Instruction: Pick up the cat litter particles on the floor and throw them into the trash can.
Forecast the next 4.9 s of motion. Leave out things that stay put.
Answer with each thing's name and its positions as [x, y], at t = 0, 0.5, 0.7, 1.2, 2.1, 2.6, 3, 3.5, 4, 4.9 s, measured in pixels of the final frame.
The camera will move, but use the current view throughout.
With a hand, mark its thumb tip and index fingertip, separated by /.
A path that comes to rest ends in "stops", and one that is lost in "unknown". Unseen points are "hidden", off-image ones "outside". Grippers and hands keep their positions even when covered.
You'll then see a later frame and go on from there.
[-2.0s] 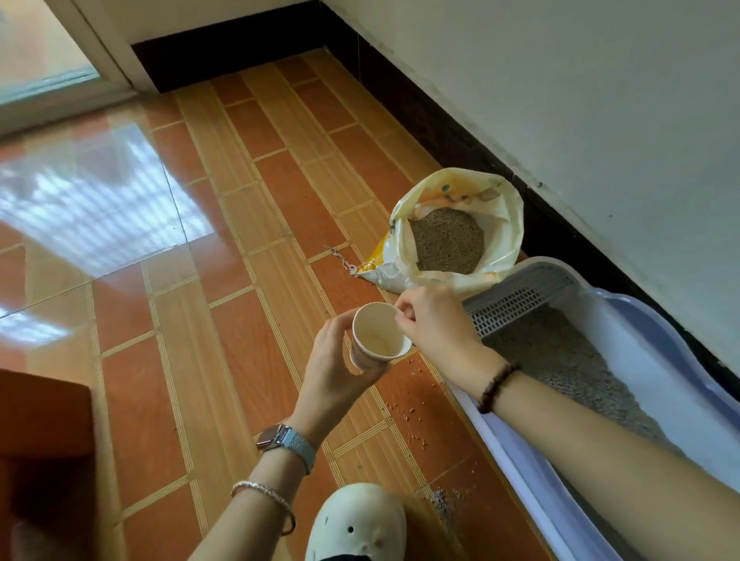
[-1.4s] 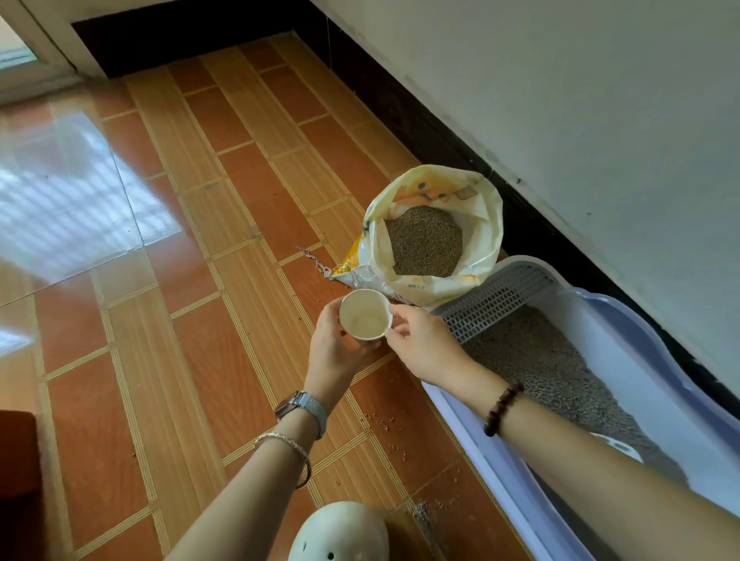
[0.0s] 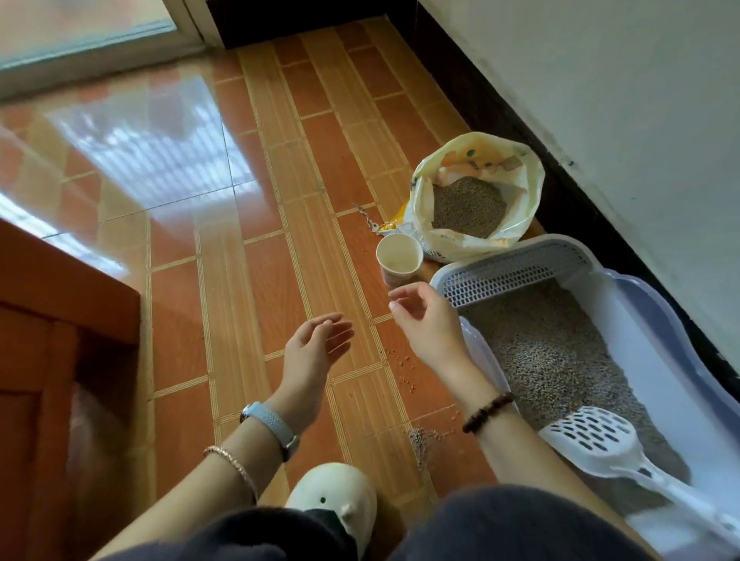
small bunch of cat litter particles: [404, 363] [404, 363] [404, 363] [401, 362] [354, 360] [350, 363] [304, 363] [307, 365] [305, 363] [302, 358]
left hand: [327, 327]/[343, 320] [321, 332]/[337, 325] [327, 332]/[348, 325] [326, 329]/[347, 324] [349, 334]/[381, 331] [332, 328]/[369, 322] [298, 330]/[330, 320] [302, 331]/[336, 323] [328, 324]/[368, 319] [291, 314]/[332, 317]
right hand: [396, 303]/[392, 296] [404, 364]/[412, 350] [404, 359]/[408, 355] [404, 355]/[404, 357] [354, 356]/[362, 355] [353, 364]/[357, 360] [384, 354]/[387, 348] [383, 349]/[386, 351] [323, 363]/[333, 359] [391, 359]/[396, 351]

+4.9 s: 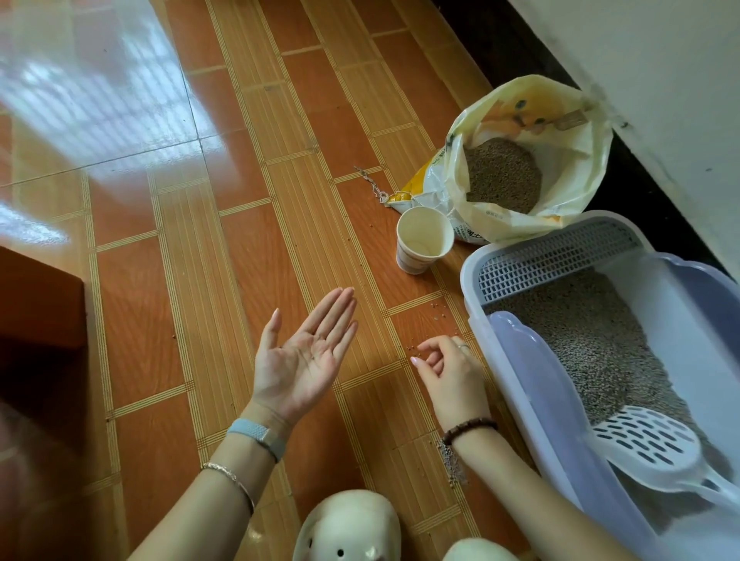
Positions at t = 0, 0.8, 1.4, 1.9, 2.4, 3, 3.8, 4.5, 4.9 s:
small bunch of cat litter particles: [308, 360] [316, 368] [352, 369] [294, 361] [300, 363] [295, 344] [288, 316] hidden hidden
left hand: [293, 307]/[341, 308] [311, 311]/[362, 312] [346, 315]/[392, 316] [286, 308]/[332, 303] [291, 310]/[337, 306] [349, 310]/[398, 311] [273, 263]/[322, 254] unknown
right hand: [415, 357]/[420, 348] [410, 341]/[413, 341] [380, 360]/[384, 349] [400, 350]/[403, 342] [399, 346]/[404, 347] [354, 363]/[361, 359] [410, 280]/[404, 275] unknown

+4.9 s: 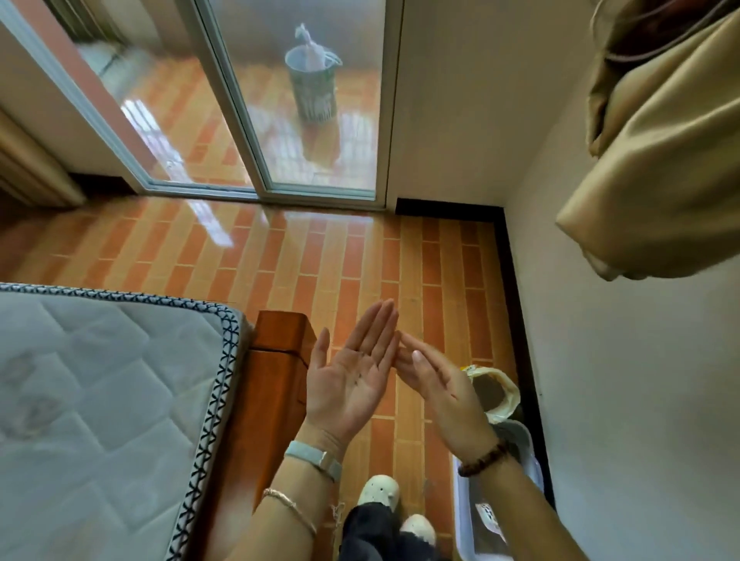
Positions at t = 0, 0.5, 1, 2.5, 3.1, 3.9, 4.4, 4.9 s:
small bunch of cat litter particles: [357, 376] [324, 319] [260, 187] [100, 37] outside outside outside outside
left hand: [336, 327]/[379, 322] [298, 270]/[342, 260] [235, 138]/[280, 135] [54, 12]/[83, 3] outside outside outside outside
right hand: [412, 358]/[399, 335] [390, 271]/[365, 264] [305, 117]/[284, 124] outside outside outside outside outside

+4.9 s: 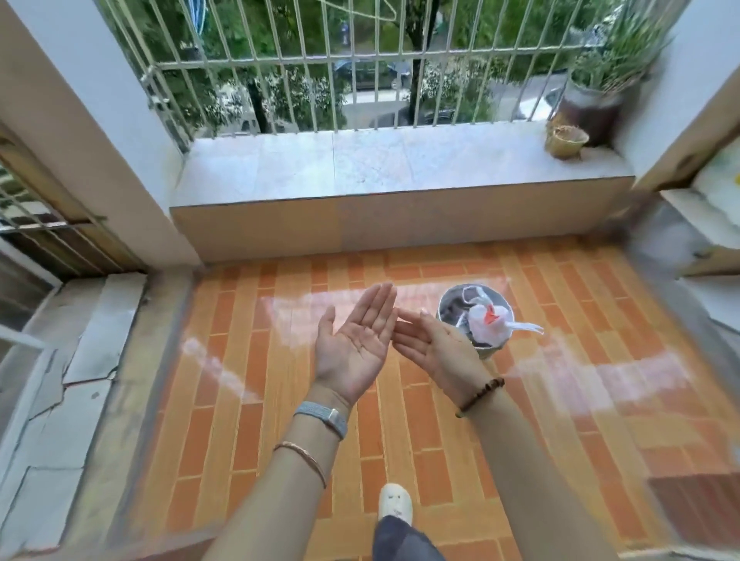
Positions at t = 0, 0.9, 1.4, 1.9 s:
small bunch of cat litter particles: [357, 347] [455, 228] [444, 281] [451, 308]
left hand: [341, 304]/[383, 296] [459, 202]/[487, 211] [450, 262]/[468, 274] [447, 283]/[455, 308]
right hand: [419, 311]/[395, 314] [502, 217]/[485, 220] [525, 288]/[514, 282] [518, 317]/[507, 311]

